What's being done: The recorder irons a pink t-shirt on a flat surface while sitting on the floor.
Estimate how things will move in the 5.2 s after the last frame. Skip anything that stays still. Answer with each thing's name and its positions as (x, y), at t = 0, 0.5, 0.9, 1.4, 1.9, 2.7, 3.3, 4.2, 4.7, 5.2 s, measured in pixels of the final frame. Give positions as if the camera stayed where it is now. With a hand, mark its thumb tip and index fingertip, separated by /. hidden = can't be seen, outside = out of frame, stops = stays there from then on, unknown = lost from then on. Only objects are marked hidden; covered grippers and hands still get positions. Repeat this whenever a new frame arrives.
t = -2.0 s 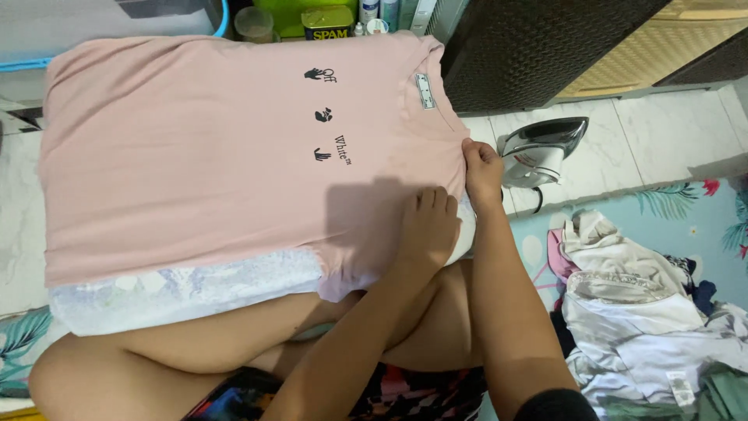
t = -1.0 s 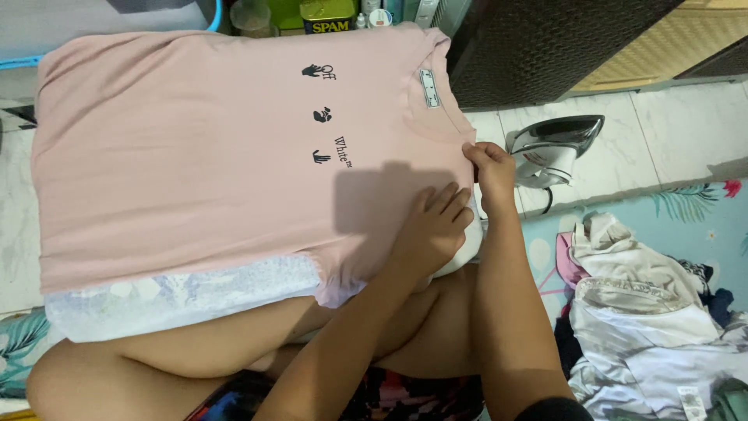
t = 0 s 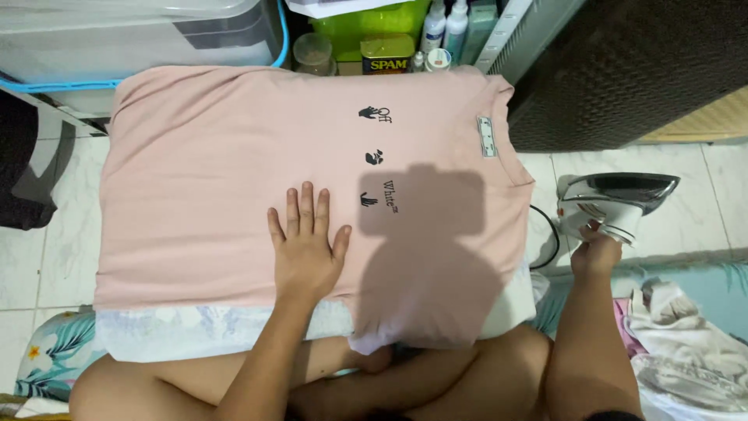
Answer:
white and chrome clothes iron: (610, 206) (690, 212) (570, 182) (368, 192) (363, 176) (355, 148) (354, 144) (365, 210) (370, 214) (369, 221)
left hand: (348, 228)/(322, 190) (343, 227)/(317, 188) (339, 224)/(314, 186) (339, 220)/(317, 184) (325, 165)/(306, 135) (326, 165)/(304, 131) (324, 165)/(303, 132) (297, 207)/(300, 184) (347, 346)/(341, 308) (351, 336)/(350, 312)
right hand: (586, 228)/(604, 219) (721, 245)/(729, 234) (640, 151)/(611, 176) (373, 118)/(393, 155) (370, 101)/(389, 144) (361, 73)/(381, 116) (359, 64)/(377, 104) (375, 121)/(393, 169) (378, 121)/(395, 165) (378, 127)/(395, 169)

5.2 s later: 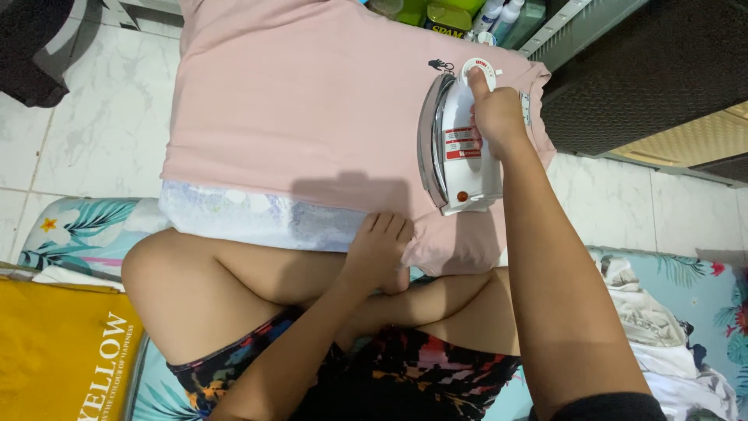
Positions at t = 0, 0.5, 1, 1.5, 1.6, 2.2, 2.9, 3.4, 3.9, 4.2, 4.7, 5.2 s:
white and chrome clothes iron: (458, 141) (457, 150) (459, 138) (445, 157) (443, 157) (442, 165) (447, 162) (446, 161) (445, 165) (445, 166) (434, 159) (414, 164)
left hand: (400, 250)/(405, 228) (403, 245)/(405, 226) (403, 252)/(404, 228) (399, 260)/(402, 226) (403, 254)/(403, 226) (408, 252)/(408, 226) (405, 262)/(410, 231) (360, 227)/(359, 213) (357, 223)/(362, 204) (345, 219)/(353, 199) (358, 216)/(354, 207) (353, 220)/(341, 207)
right hand: (473, 68)/(472, 111) (469, 77)/(470, 119) (449, 87)/(469, 127) (439, 114)/(460, 145) (436, 121)/(454, 146) (430, 144)/(454, 163) (442, 140)/(466, 156) (443, 141)/(465, 153) (442, 145)/(461, 157) (440, 145)/(459, 156) (428, 120)/(441, 141) (405, 125)/(422, 151)

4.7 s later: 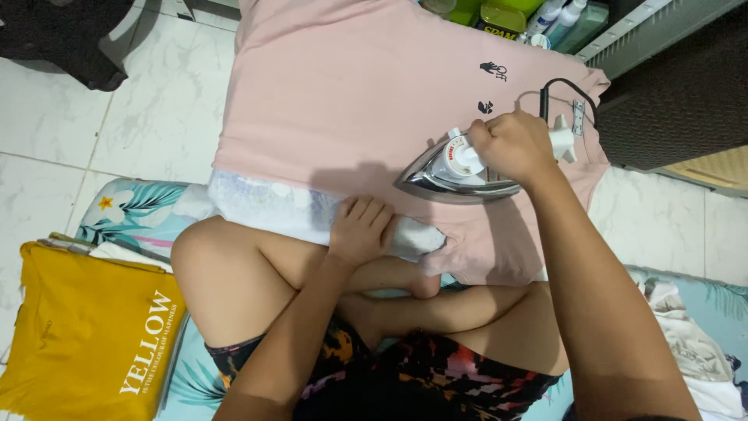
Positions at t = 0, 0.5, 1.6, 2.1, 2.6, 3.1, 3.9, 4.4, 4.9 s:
white and chrome clothes iron: (476, 164) (455, 168) (499, 159) (493, 164) (481, 131) (446, 103) (429, 87) (476, 101) (496, 112)
left hand: (393, 217)/(390, 208) (387, 220)/(377, 206) (451, 267)/(460, 249) (426, 231)/(429, 214) (383, 141)/(368, 104) (362, 103)/(342, 67) stops
right hand: (474, 124)/(485, 146) (450, 128)/(464, 155) (501, 112)/(511, 140) (489, 129)/(501, 151) (495, 72)/(497, 102) (462, 38)/(466, 69) (442, 12)/(446, 43) (503, 30)/(502, 59) (526, 45)/(526, 71)

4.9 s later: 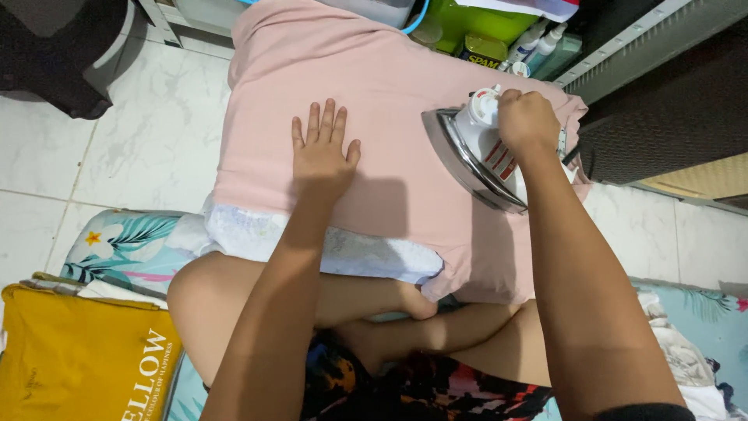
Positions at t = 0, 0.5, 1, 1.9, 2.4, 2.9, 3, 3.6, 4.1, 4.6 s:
white and chrome clothes iron: (489, 149) (485, 163) (480, 178) (449, 191) (453, 191) (452, 192) (452, 191) (419, 199) (433, 190) (420, 190)
left hand: (355, 142)/(340, 107) (356, 141)/(342, 105) (356, 141)/(342, 106) (323, 145)/(324, 125) (332, 240)/(341, 227) (330, 244)/(335, 224) (330, 246)/(335, 224) (318, 224)/(318, 216) (317, 215)/(313, 210) (315, 219)/(311, 193)
right hand: (517, 89)/(515, 110) (497, 114)/(503, 138) (483, 140)/(492, 159) (445, 157)/(459, 177) (448, 157)/(460, 175) (447, 157)/(459, 177) (447, 156)/(457, 174) (408, 162)/(424, 183) (426, 152)/(442, 174) (412, 148)/(425, 176)

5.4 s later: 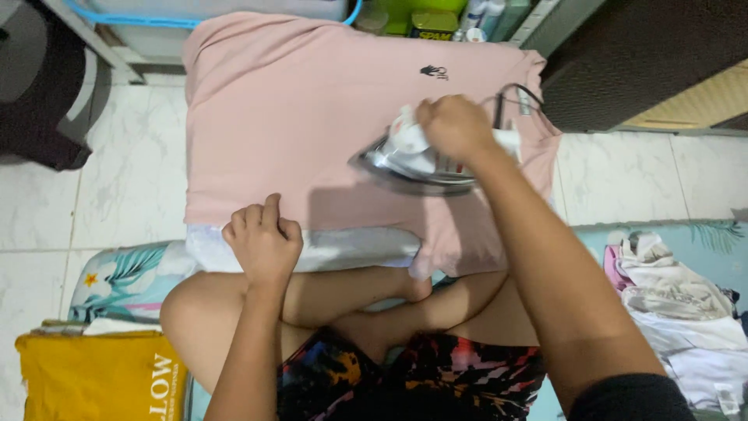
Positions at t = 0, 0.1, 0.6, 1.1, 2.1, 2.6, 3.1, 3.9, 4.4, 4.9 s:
white and chrome clothes iron: (427, 154) (455, 140) (634, 157) (639, 177) (665, 209) (670, 216) (662, 214) (545, 166) (516, 149) (516, 142)
pink t-shirt: (362, 129) (362, 129) (362, 129) (362, 129) (349, 128) (348, 127) stops
left hand: (283, 219)/(278, 195) (296, 209)/(293, 186) (474, 162)/(472, 131) (489, 145)/(485, 112) (539, 187)/(533, 165) (534, 183)/(536, 162) (540, 193)/(543, 164) (510, 246)/(508, 237) (454, 153)/(436, 116) (454, 149)/(435, 115)
right hand: (427, 99)/(439, 127) (483, 80)/(490, 110) (657, 106)/(662, 151) (658, 128)/(664, 166) (691, 162)/(693, 199) (692, 170)/(695, 206) (688, 166)/(691, 204) (551, 108)/(570, 140) (524, 80)/(539, 122) (535, 70)/(546, 113)

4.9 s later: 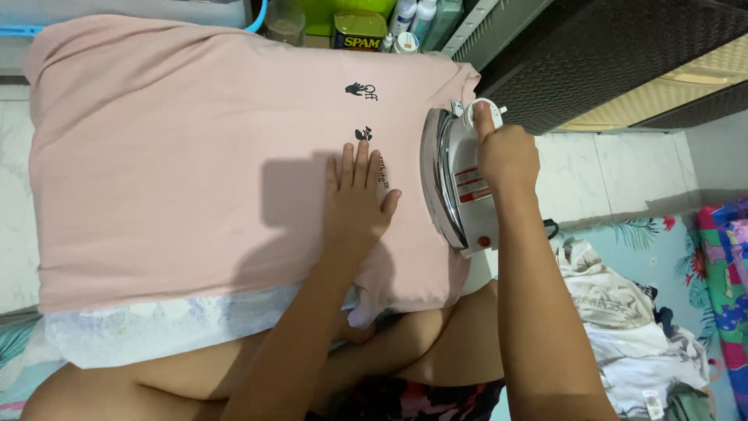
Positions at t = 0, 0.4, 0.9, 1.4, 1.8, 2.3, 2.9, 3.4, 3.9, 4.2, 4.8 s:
white and chrome clothes iron: (463, 179) (465, 175) (473, 189) (473, 187) (525, 200) (595, 228) (570, 233) (530, 231) (516, 224) (558, 235) (575, 240)
left hand: (397, 191)/(373, 151) (397, 192)/(374, 152) (398, 193)/(374, 151) (397, 192)/(375, 151) (397, 195)/(383, 161) (495, 246)/(484, 210) (458, 167)/(455, 164) (463, 164)/(452, 156) (441, 149)/(443, 147) (456, 181)/(461, 178) (463, 227)/(455, 194)
right hand: (479, 105)/(492, 146) (481, 95)/(492, 134) (489, 112)/(499, 150) (490, 108)/(500, 146) (549, 121)/(550, 172) (625, 158)/(624, 212) (589, 185)/(597, 213) (530, 189)/(555, 219) (520, 178)/(544, 210) (564, 185)/(584, 213) (588, 186)/(606, 219)

